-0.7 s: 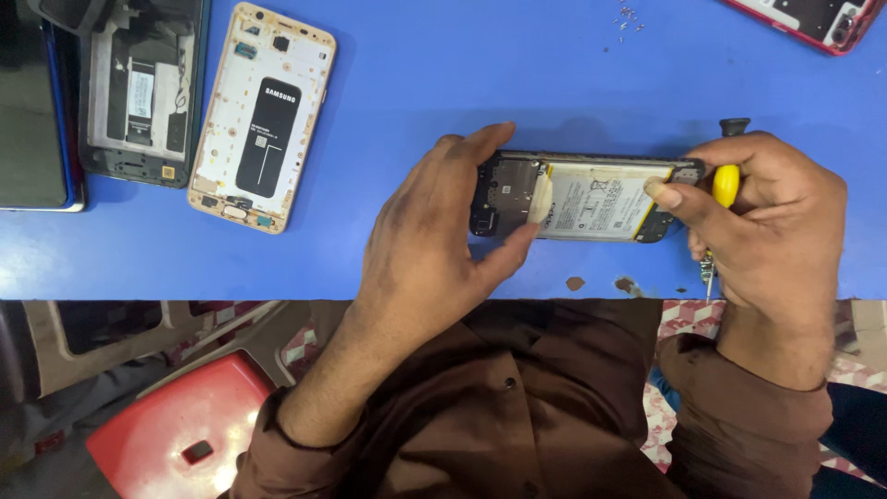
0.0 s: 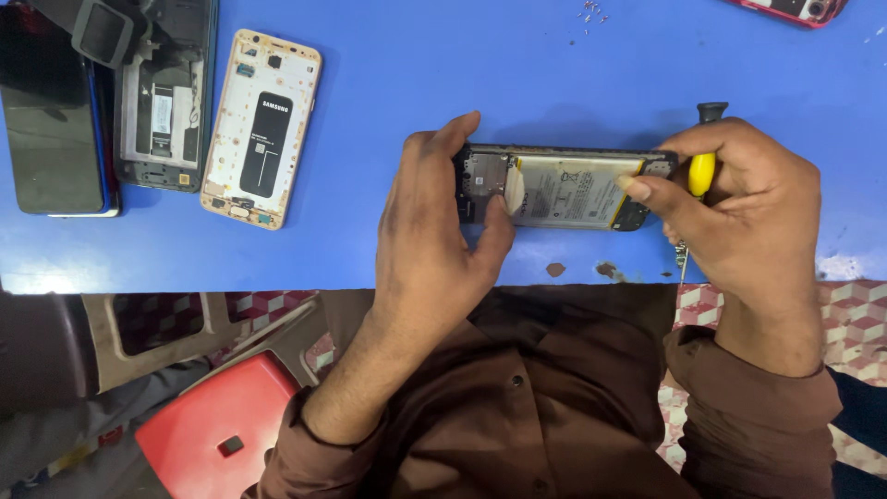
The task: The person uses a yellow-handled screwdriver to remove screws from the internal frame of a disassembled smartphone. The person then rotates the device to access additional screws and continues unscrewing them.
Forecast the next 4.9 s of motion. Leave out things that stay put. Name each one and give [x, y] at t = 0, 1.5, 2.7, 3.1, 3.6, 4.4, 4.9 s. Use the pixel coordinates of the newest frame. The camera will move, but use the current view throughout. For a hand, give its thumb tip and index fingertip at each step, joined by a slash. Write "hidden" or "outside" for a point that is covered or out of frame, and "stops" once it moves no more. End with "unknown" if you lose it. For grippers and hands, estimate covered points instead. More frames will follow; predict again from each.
opened black smartphone with exposed battery: [564, 189] [565, 185] [570, 169] [578, 158] [570, 149] [566, 139] [568, 141]
yellow-handled screwdriver: [697, 193] [700, 197] [713, 181] [714, 167] [715, 164] [852, 109] [855, 108]
left hand: [493, 205]/[464, 119] [500, 169]/[456, 101] [517, 239]/[488, 102] [516, 209]/[501, 80] [514, 210]/[493, 86] [508, 199]/[493, 86] [508, 201]/[498, 96]
right hand: [638, 176]/[657, 165] [632, 186]/[654, 172] [648, 166]/[669, 133] [653, 145]/[665, 115] [673, 124]/[675, 101] [885, 103]/outside outside

